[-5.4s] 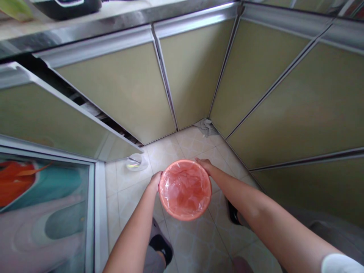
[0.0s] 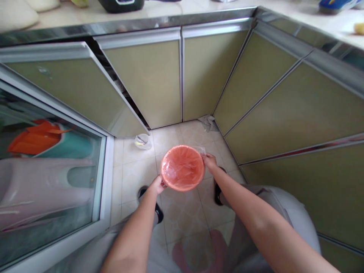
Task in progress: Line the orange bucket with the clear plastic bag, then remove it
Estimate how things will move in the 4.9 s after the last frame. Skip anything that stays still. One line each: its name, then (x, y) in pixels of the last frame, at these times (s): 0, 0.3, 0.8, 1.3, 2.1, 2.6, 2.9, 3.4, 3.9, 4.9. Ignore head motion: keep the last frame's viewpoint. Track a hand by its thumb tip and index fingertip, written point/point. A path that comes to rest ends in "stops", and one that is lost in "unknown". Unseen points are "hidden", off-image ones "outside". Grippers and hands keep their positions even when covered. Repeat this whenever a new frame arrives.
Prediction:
clear plastic bag: (183, 168) (183, 167) (181, 170) (178, 180) outside outside (190, 234) (181, 218) stops
left hand: (167, 174)/(166, 174) (165, 173)/(164, 175) (158, 168)/(159, 173) (154, 165)/(153, 172) outside (146, 232)/(148, 228) (150, 200)/(149, 204) (144, 198)/(143, 202) (146, 189)/(144, 189) (138, 125)/(143, 146)
right hand: (201, 153)/(201, 156) (202, 153)/(201, 158) (195, 150)/(198, 159) (198, 149)/(197, 154) (286, 247)/(265, 242) (233, 204)/(234, 208) (212, 176)/(213, 179) (209, 172)/(210, 172) (209, 173)/(210, 168) (192, 123)/(195, 147)

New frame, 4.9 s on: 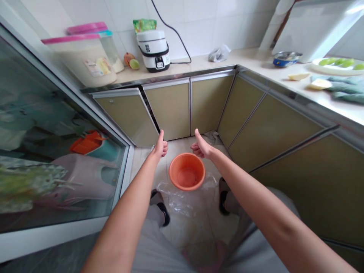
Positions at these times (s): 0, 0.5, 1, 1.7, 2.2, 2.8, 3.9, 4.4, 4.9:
clear plastic bag: (187, 202) (187, 202) (189, 212) (185, 136) (196, 160) (191, 162) (174, 161) (179, 155) (181, 163)
left hand: (161, 131)/(163, 145) (168, 180)/(163, 176) (167, 212)/(161, 207) (135, 64)/(145, 72) (175, 171)/(172, 177) (151, 158)/(154, 154) (157, 160)/(160, 154) (166, 158)/(167, 158) (163, 163)/(158, 158)
right hand: (194, 130)/(197, 146) (205, 174)/(207, 168) (214, 198)/(216, 195) (214, 72)/(216, 77) (209, 169)/(209, 173) (228, 141)/(229, 137) unknown

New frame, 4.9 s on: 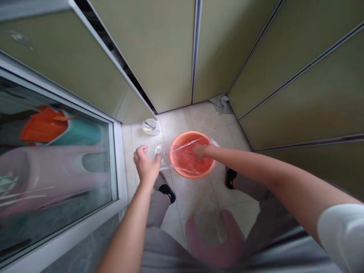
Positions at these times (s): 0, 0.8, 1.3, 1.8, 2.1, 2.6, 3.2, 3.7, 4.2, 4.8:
left hand: (159, 153)/(151, 147) (173, 176)/(177, 177) (170, 177)/(172, 178) (174, 180)/(176, 178) (174, 165)/(175, 165) (173, 151)/(168, 147) (172, 142)/(168, 141) (173, 140)/(173, 141) (173, 140)/(173, 139) (170, 136)/(169, 140)

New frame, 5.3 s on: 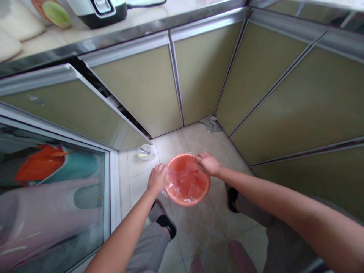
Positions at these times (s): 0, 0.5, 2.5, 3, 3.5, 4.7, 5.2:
left hand: (167, 172)/(168, 172) (173, 199)/(174, 191) (183, 210)/(186, 205) (182, 210)/(184, 205) (181, 210)/(183, 207) (170, 188)/(167, 186) (166, 193)/(163, 193)
right hand: (196, 164)/(196, 163) (204, 187)/(204, 182) unknown

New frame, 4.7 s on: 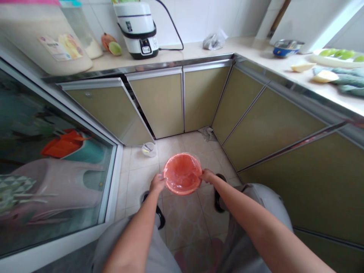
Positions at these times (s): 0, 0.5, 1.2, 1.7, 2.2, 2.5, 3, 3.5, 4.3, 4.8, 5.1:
clear plastic bag: (183, 173) (182, 177) (182, 176) (182, 176) (182, 179) (186, 229) (196, 260) (186, 228) (185, 219) stops
left hand: (167, 177)/(164, 175) (162, 180)/(160, 180) (162, 177)/(160, 182) (160, 166)/(161, 169) (151, 170)/(155, 169) (141, 254)/(149, 246) (147, 231)/(147, 226) (161, 199)/(161, 200) (154, 178)/(148, 188) (123, 124)/(146, 146) (140, 120)/(149, 138)

